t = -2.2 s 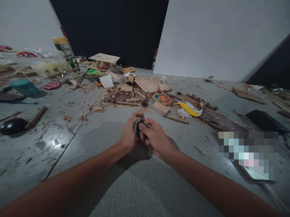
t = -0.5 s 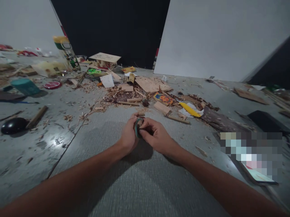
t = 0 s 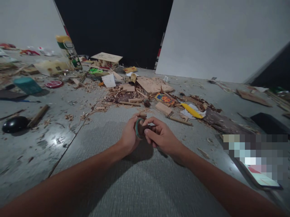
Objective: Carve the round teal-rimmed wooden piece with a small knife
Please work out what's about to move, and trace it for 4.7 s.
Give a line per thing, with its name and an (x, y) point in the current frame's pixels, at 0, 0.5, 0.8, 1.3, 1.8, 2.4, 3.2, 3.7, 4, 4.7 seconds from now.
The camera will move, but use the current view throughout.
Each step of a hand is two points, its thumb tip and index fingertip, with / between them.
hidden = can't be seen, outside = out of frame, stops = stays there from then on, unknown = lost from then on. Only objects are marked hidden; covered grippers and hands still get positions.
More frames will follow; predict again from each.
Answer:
small dark carving knife: (150, 128) (147, 127) (148, 125) (149, 125) (151, 121) (151, 121) (153, 124) (155, 124) (154, 122) (153, 121)
left hand: (139, 117)/(144, 117) (139, 117)/(143, 117) (140, 117)/(144, 118) (140, 117)/(144, 118) (152, 122)/(149, 124) (154, 123)/(150, 127) (152, 125)/(148, 126) (156, 125)/(154, 127) (155, 124)/(153, 125) (153, 123)/(151, 125)
right hand: (144, 131)/(143, 128) (146, 130)/(146, 130) (144, 130)/(145, 128) (147, 128)/(144, 129) (151, 119)/(152, 122) (150, 125)/(151, 124) (153, 125)/(151, 124) (156, 125)/(150, 125) (153, 124)/(150, 121) (150, 125)/(152, 122)

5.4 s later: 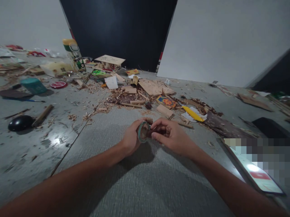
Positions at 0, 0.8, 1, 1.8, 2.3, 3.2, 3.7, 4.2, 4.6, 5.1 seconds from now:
left hand: (146, 121)/(151, 124) (147, 120)/(151, 129) (146, 121)/(150, 130) (147, 121)/(150, 129) (145, 122)/(146, 127) stops
right hand: (152, 134)/(152, 132) (145, 134)/(149, 134) (145, 134)/(149, 134) (145, 134)/(148, 134) stops

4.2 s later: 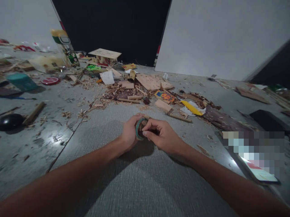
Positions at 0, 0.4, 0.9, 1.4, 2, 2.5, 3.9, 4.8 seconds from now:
round teal-rimmed wooden piece: (141, 128) (139, 128) (141, 129) (140, 129) (140, 129) (140, 129) (135, 133) hidden
small dark carving knife: (150, 130) (149, 125) (149, 128) (149, 130) (149, 127) (149, 125) (156, 119) (155, 123)
left hand: (142, 117)/(144, 121) (141, 117)/(144, 122) (141, 117)/(143, 122) (141, 117)/(143, 121) (141, 117)/(143, 122) (142, 118)/(142, 123) (142, 124)/(140, 118) (137, 132)/(144, 118)
right hand: (143, 131)/(144, 133) (143, 129)/(145, 131) (143, 129)/(145, 131) (142, 132)/(145, 134) (142, 132)/(145, 133) (143, 130)/(145, 132) (156, 120)/(156, 121) (155, 127)/(153, 125)

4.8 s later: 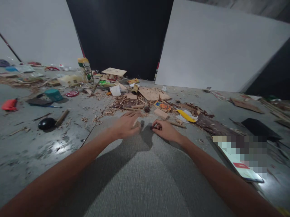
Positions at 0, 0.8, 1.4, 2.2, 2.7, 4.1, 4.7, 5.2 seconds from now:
small dark carving knife: (154, 127) (155, 122) (153, 120) (153, 123) (148, 125) (147, 128) (145, 128) (147, 125)
left hand: (139, 133)/(144, 122) (137, 115)/(146, 126) (138, 118)/(149, 131) (138, 117)/(147, 126) (138, 120)/(145, 126) (139, 120)/(144, 126) (143, 121)/(141, 124) (142, 120)/(144, 122)
right hand: (154, 130)/(152, 129) (154, 124)/(154, 123) (151, 122)/(152, 120) (150, 124)/(150, 125) (146, 126)/(147, 130) (142, 130)/(141, 133) (142, 130)/(142, 134) (144, 123)/(147, 129)

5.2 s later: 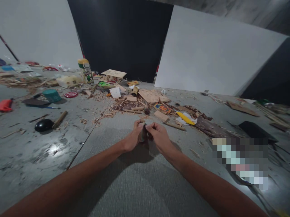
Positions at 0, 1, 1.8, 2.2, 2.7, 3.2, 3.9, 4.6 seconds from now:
small dark carving knife: (148, 128) (147, 128) (149, 129) (148, 127) (147, 131) (143, 142) (149, 131) (143, 134)
right hand: (145, 126)/(148, 132) (149, 130)/(144, 131) (146, 132)/(144, 133) (146, 130)/(144, 131) (145, 133)/(143, 135) (141, 143)/(139, 144) (145, 133)/(143, 135) (144, 135)/(139, 138)

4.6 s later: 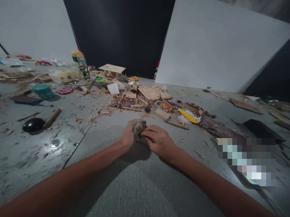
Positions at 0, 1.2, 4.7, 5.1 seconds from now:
small dark carving knife: (144, 134) (150, 123) (142, 123) (145, 124)
right hand: (145, 136)/(140, 138) (150, 124)/(154, 126) (148, 126)/(140, 128) (148, 125)/(142, 126)

